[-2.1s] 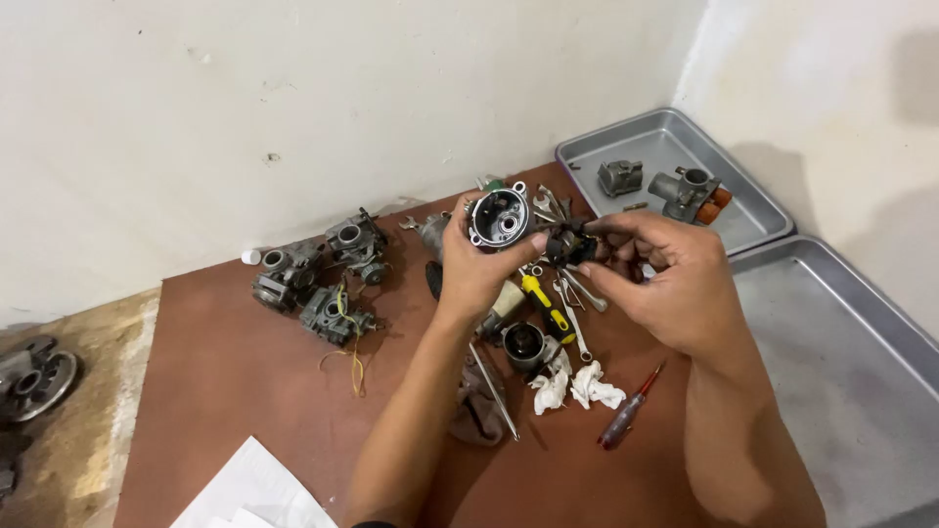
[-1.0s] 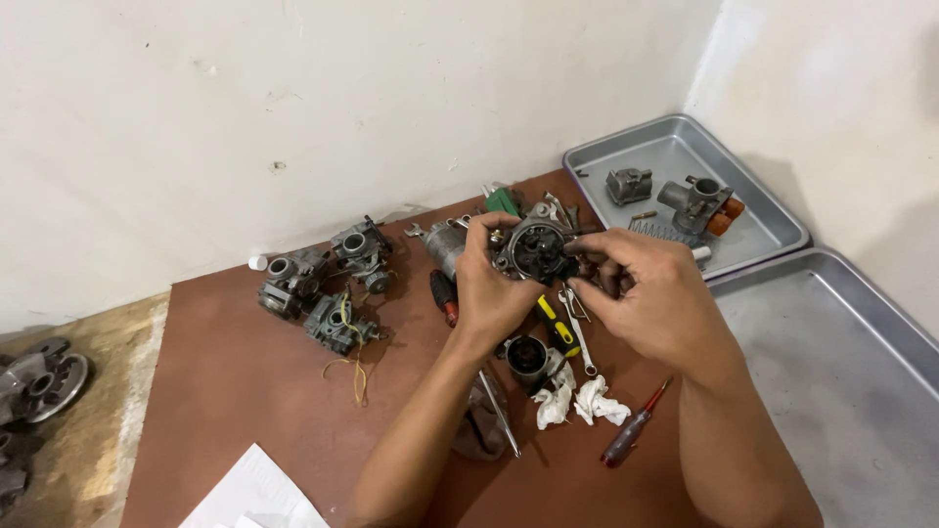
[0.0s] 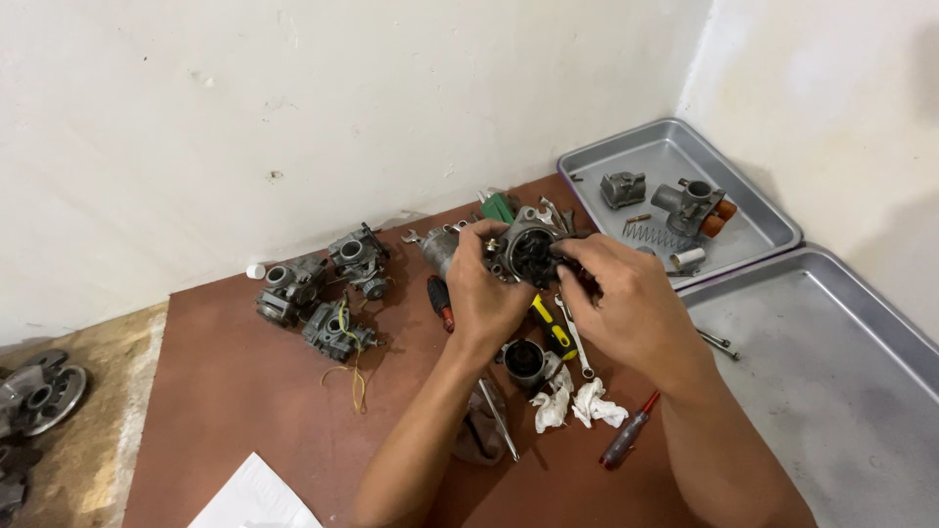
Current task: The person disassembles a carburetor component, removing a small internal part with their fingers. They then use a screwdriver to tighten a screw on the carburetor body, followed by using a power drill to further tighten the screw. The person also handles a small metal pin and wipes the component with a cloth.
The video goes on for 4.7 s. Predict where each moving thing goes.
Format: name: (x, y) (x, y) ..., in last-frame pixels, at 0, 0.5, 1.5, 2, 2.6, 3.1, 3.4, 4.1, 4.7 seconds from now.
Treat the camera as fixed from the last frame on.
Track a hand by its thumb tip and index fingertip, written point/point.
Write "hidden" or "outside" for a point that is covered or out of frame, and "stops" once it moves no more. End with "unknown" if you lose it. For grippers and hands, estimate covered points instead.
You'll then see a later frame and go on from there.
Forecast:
right hand: (557, 269)/(558, 252) (568, 262)/(564, 257) (549, 269)/(563, 237) (546, 271)/(551, 241) (544, 266)/(542, 241) (544, 265)/(539, 232) (548, 269)/(541, 235) (537, 266)/(551, 225) (561, 266)/(553, 239)

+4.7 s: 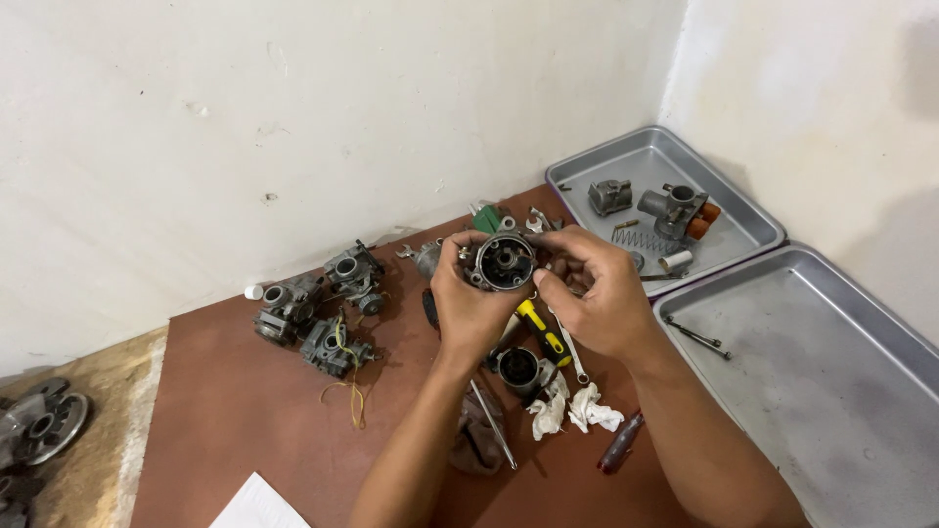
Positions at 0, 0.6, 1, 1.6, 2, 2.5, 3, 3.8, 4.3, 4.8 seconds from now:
round metal end cap with bolt ears: (505, 261) (499, 259) (495, 257) (494, 244) (495, 242) (505, 247) (512, 257) (510, 259) (498, 265) (490, 265)
black round insert plate: (506, 263) (501, 263) (496, 261) (494, 243) (497, 242) (506, 248) (513, 257) (512, 259) (499, 268) (494, 269)
left hand: (532, 269)/(491, 237) (521, 262)/(478, 235) (510, 260)/(469, 233) (532, 271)/(496, 250) (547, 268)/(490, 249) (530, 267)/(487, 243) (532, 274)/(495, 236) (531, 271)/(497, 233) (532, 267)/(484, 234) (521, 266)/(466, 237)
right hand: (541, 274)/(531, 249) (529, 271)/(532, 259) (505, 295)/(506, 269) (499, 297)/(498, 251) (508, 284)/(517, 231) (519, 286)/(511, 249) (524, 299)/(503, 258) (524, 296)/(501, 262) (539, 298)/(521, 268) (547, 296)/(520, 286)

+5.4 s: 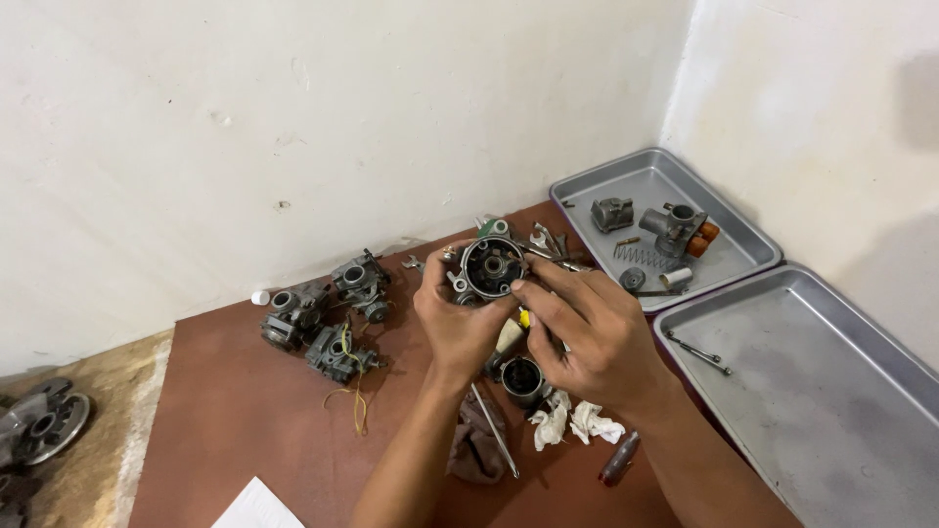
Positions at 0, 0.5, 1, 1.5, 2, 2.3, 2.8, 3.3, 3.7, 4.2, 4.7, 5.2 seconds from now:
round metal end cap with bolt ears: (491, 265) (496, 262) (507, 270) (518, 290) (517, 293) (517, 294) (522, 294) (514, 294) (516, 299) (515, 292) stops
black round insert plate: (493, 267) (498, 264) (510, 271) (518, 296) (515, 303) (516, 303) (520, 302) (520, 299) (521, 306) (525, 297) stops
left hand: (530, 278)/(475, 241) (535, 277)/(482, 250) (525, 276)/(480, 249) (545, 293)/(502, 262) (533, 294)/(496, 267) (534, 293)/(500, 271) (537, 291)/(502, 269) (536, 300)/(503, 270) (532, 300)/(498, 274) (530, 292)/(492, 268) stops
right hand: (535, 306)/(513, 285) (537, 301)/(519, 278) (539, 301)/(543, 262) (548, 308)/(546, 266) (539, 302)/(543, 270) (543, 297)/(548, 278) (541, 291)/(549, 279) (531, 296)/(546, 282) (530, 302)/(544, 282) (541, 296)/(554, 296) (537, 302)/(548, 305) (537, 303)/(546, 308)

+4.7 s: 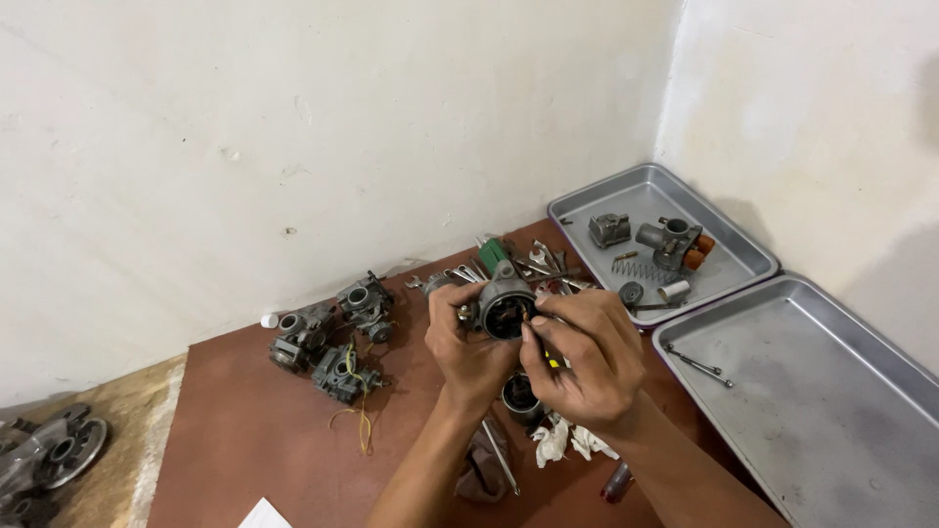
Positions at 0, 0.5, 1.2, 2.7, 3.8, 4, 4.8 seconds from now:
round metal end cap with bolt ears: (506, 307) (506, 306) (489, 296) (502, 297) (500, 293) (506, 293) (509, 295)
black round insert plate: (509, 314) (508, 314) (540, 309) (514, 300) stops
right hand: (521, 317)/(531, 320) (522, 319)/(530, 323) (555, 314)/(573, 311) (553, 289)/(566, 291) (527, 341)/(534, 288) (530, 337)/(539, 286) (532, 329)/(537, 289)

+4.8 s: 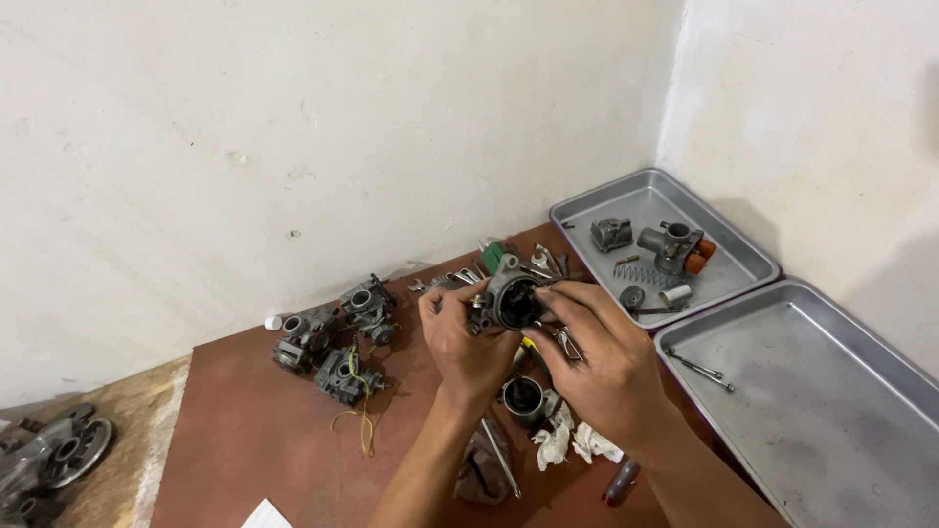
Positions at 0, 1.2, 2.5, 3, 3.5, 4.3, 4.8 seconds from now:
round metal end cap with bolt ears: (512, 298) (509, 303) (501, 296) (500, 294) (505, 300) (503, 311) (502, 324)
black round insert plate: (519, 304) (513, 307) (503, 298) (502, 296) (507, 303) (505, 313) (503, 325)
left hand: (521, 307)/(490, 284) (530, 300)/(486, 285) (511, 312)/(480, 282) (544, 307)/(492, 286) (528, 311)/(492, 278) (507, 328)/(484, 291) (504, 351)/(483, 307)
right hand: (534, 331)/(540, 291) (555, 306)/(541, 295) (525, 349)/(503, 310) (515, 338)/(521, 266) (519, 332)/(519, 274) (514, 339)/(516, 285) (505, 362)/(514, 299)

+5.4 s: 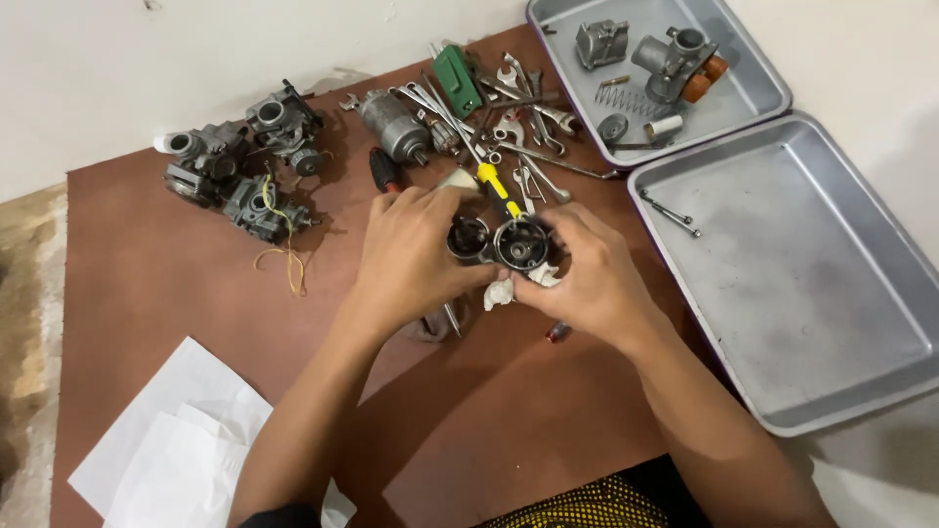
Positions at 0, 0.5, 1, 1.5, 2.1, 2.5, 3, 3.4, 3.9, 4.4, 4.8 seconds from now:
round metal end cap with bolt ears: (521, 243) (557, 257) (555, 266) (508, 314) (512, 320) stops
black round insert plate: (521, 245) (557, 259) (555, 267) (508, 314) (512, 320) stops
metal motor body with open round housing: (468, 236) (485, 217) (484, 219) (473, 221) stops
small metal screw: hidden hidden hidden hidden hidden hidden hidden (538, 298) (520, 286) (499, 272) (481, 272)
left hand: (492, 276)/(470, 207) (502, 262)/(490, 210) (487, 272)/(489, 224) (479, 293)/(479, 233) (467, 316)/(470, 260) (460, 317)/(459, 262) (448, 316)/(449, 270) (460, 332)/(458, 281) (455, 330)/(452, 281) (479, 296)/(479, 253) (481, 298)/(481, 277)
right hand: (507, 273)/(538, 218) (545, 286)/(573, 238) (546, 294)/(568, 242) (514, 346)/(514, 289) (616, 250)/(622, 224) (664, 201)/(658, 197) (667, 192)/(678, 179) (553, 303)/(542, 290) (577, 281)/(576, 269) (499, 277)/(502, 265) (480, 285)/(483, 277)

